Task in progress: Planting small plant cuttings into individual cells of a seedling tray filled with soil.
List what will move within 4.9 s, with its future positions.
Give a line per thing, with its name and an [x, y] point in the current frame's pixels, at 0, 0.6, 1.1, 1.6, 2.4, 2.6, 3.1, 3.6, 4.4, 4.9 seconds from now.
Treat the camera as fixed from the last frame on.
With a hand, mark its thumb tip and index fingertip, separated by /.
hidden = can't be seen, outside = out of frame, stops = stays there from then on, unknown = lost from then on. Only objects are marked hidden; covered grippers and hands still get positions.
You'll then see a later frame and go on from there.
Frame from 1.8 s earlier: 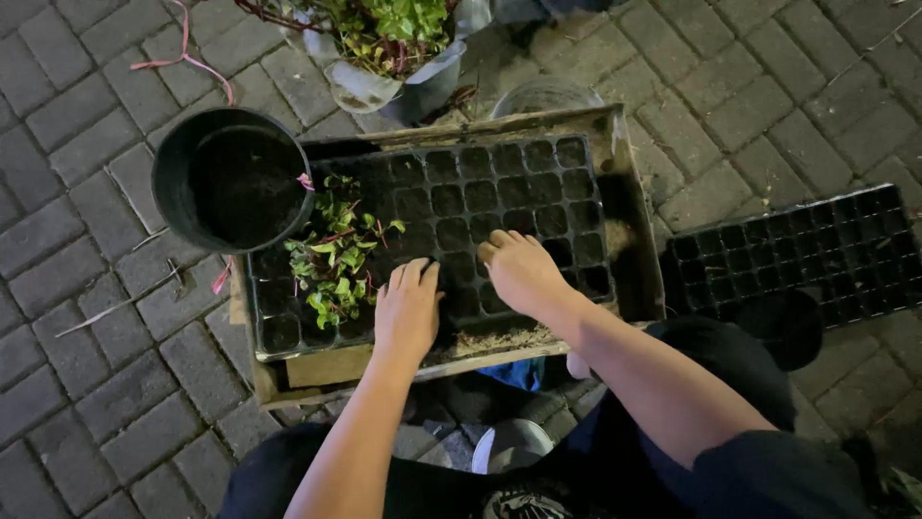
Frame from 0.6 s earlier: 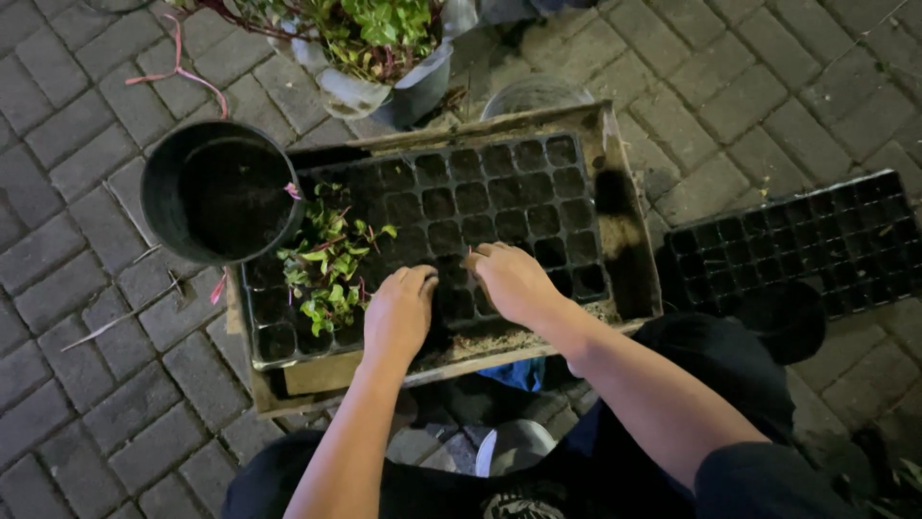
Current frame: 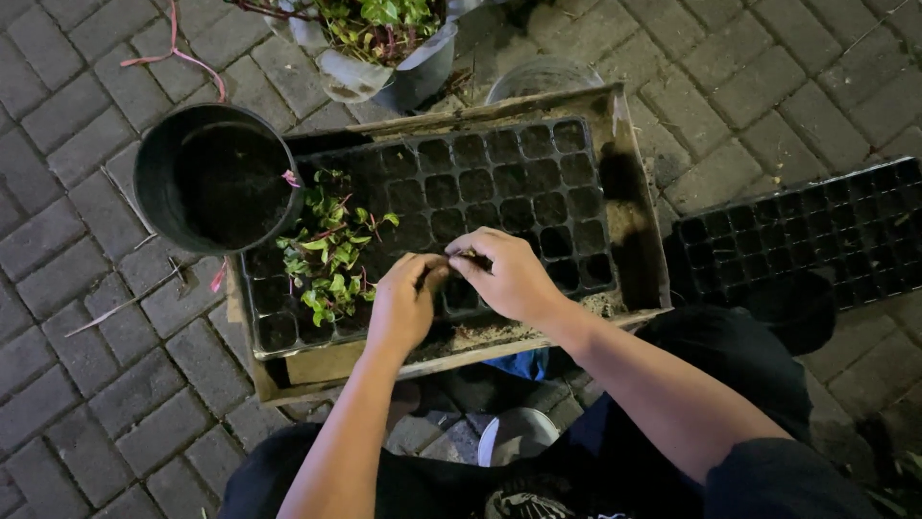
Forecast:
small red-stemmed plant cutting: [461, 255] [454, 259] [449, 262] [434, 263] [428, 266] [430, 267] [432, 265] [442, 261] [490, 249] [499, 233]
left hand: [446, 269]/[448, 267] [425, 279]/[429, 273] [444, 281]/[446, 268] [434, 275]/[430, 265] [429, 278]/[425, 270] [430, 277]/[426, 269] [432, 277]/[429, 267] [439, 272]/[436, 262] [488, 262]/[484, 257] [467, 255]/[467, 249]
right hand: [456, 255]/[449, 249] [506, 223]/[504, 214] [447, 266]/[447, 258] [493, 233]/[492, 230] [513, 205]/[510, 201] [535, 208]/[545, 198] [543, 181]/[550, 173] [543, 187]/[537, 180] [510, 250]/[498, 243] [508, 238]/[505, 230]

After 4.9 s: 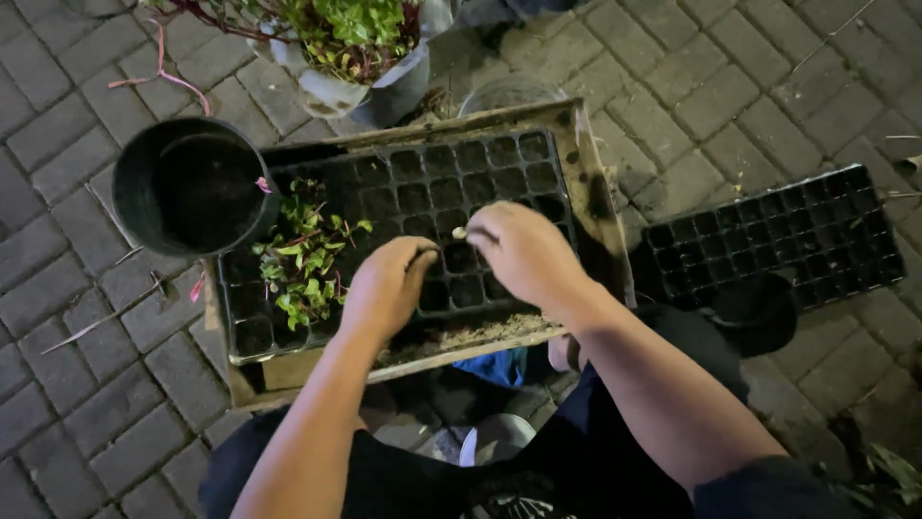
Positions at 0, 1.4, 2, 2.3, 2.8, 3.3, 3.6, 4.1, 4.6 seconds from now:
small red-stemmed plant cutting: [464, 234] [442, 265] [449, 247] [453, 238] [453, 234] [454, 285] [455, 228] [407, 241] [398, 236]
left hand: [434, 255]/[435, 251] [416, 286]/[410, 267] [422, 301]/[433, 261] [410, 281]/[405, 247] [413, 298]/[419, 259] [426, 310]/[439, 273] [427, 272]/[428, 257] [399, 255]/[400, 249] [387, 246]/[389, 244]
right hand: [472, 238]/[470, 231] [460, 266]/[451, 265] [449, 270]/[448, 264] [469, 249]/[467, 240] [460, 241]/[468, 243] [469, 281]/[453, 272] [470, 237]/[466, 228] [467, 237]/[457, 216] [456, 294]/[451, 293]

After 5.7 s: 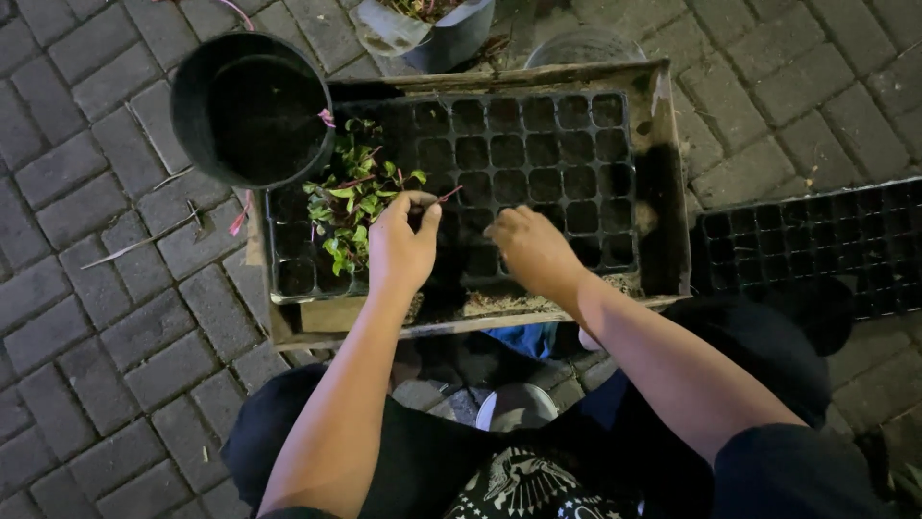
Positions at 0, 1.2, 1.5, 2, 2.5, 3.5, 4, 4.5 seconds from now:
small red-stemmed plant cutting: [448, 195] [471, 225] [485, 252] [494, 259] [489, 250] [480, 230] [487, 220] [496, 209]
left hand: [434, 208]/[436, 203] [465, 235]/[457, 223] [480, 288]/[477, 250] [446, 281]/[432, 245] [462, 243]/[469, 211] [419, 259]/[409, 268] [423, 261]/[427, 219] [460, 244]/[458, 251]
right hand: [505, 254]/[499, 244] [487, 225]/[493, 219] [491, 259]/[499, 256] [496, 260]/[502, 262] [490, 258]/[481, 251] [485, 237]/[488, 229] [475, 269]/[472, 262] [501, 221]/[496, 209]

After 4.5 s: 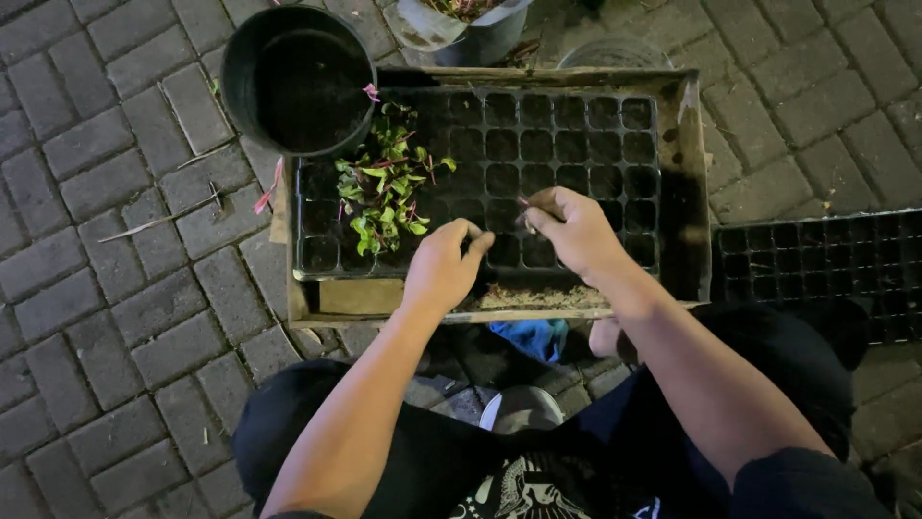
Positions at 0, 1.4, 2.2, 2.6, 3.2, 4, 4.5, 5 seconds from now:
small red-stemmed plant cutting: [523, 205] hidden hidden hidden hidden hidden [522, 234] [498, 262]
left hand: [487, 236]/[483, 243] [502, 268]/[503, 245] [501, 280]/[506, 257] [504, 277]/[505, 258] [502, 284]/[503, 266] [485, 276]/[494, 249] [511, 234]/[510, 222] [500, 253]/[494, 253]
right hand: [527, 217]/[522, 205] [538, 276]/[532, 267] [570, 193]/[569, 194] [574, 167]/[574, 168] [535, 172]/[533, 176] [556, 195]/[547, 177] [529, 247]/[519, 229] [562, 181]/[590, 149]

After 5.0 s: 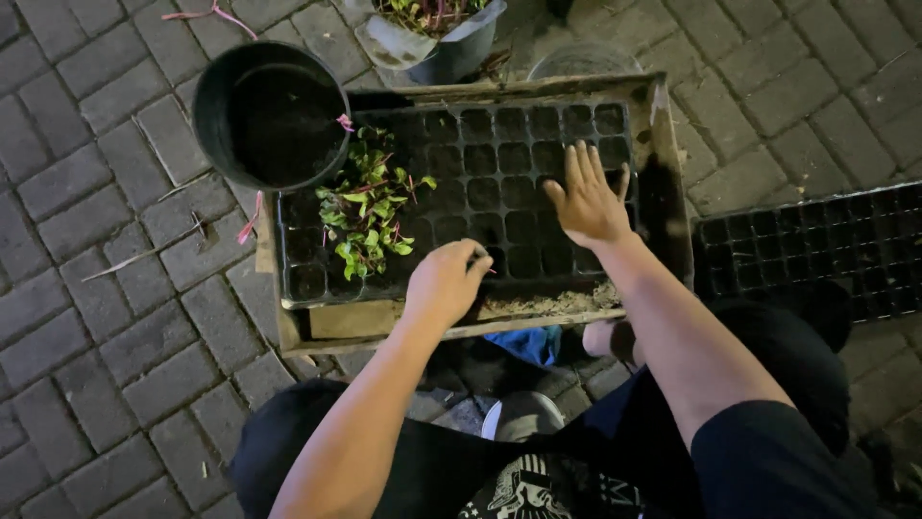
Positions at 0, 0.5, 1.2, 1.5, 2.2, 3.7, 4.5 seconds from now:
small red-stemmed plant cutting: [488, 270] [460, 226] [465, 224] [470, 223] [488, 229] hidden hidden
left hand: [490, 261]/[484, 261] [453, 234]/[454, 227] [452, 227]/[457, 221] [459, 227]/[462, 221] [474, 238]/[478, 228] [469, 271]/[468, 226] [464, 248]/[468, 205]
right hand: [545, 185]/[570, 151] [503, 240]/[509, 200] [474, 274]/[477, 238] [495, 273]/[506, 233] [525, 242]/[535, 210] [529, 225]/[508, 195] [504, 217]/[496, 176]

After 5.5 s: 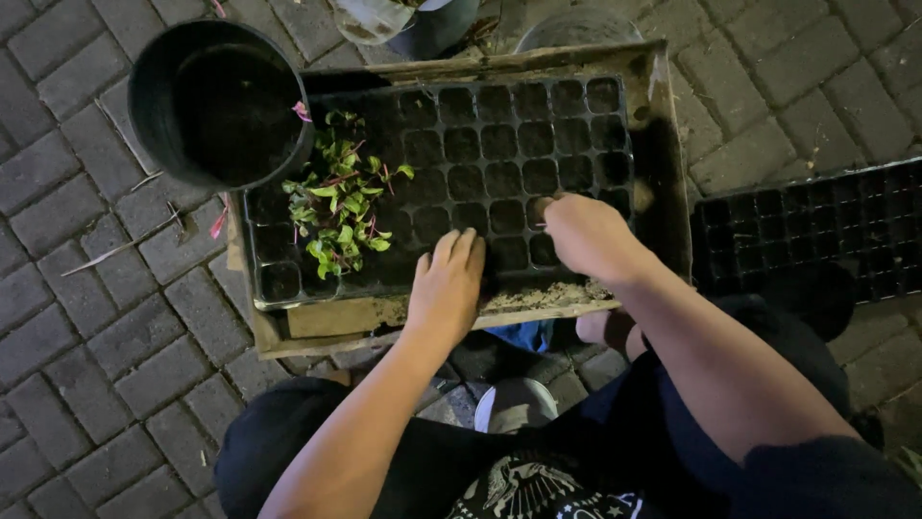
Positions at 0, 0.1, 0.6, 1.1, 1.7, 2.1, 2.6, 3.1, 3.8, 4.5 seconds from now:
small red-stemmed plant cutting: [540, 223] [532, 223] [466, 222] [448, 211] [443, 211] [448, 212] [471, 233] hidden hidden hidden
left hand: [478, 291]/[478, 244] [488, 287]/[490, 246] [456, 220]/[455, 229] [431, 207]/[437, 215] [423, 206]/[431, 219] [433, 208]/[437, 218] [472, 242]/[469, 234] [453, 250]/[446, 220] [464, 221]/[445, 188] [459, 256]/[448, 218]
right hand: [556, 233]/[555, 226] [546, 238]/[546, 233] [509, 231]/[509, 230] [509, 269]/[507, 261] [507, 222]/[510, 222] [502, 251]/[499, 236] [483, 243]/[474, 230] [502, 230]/[504, 226] [495, 260]/[490, 242] [502, 226]/[505, 219]

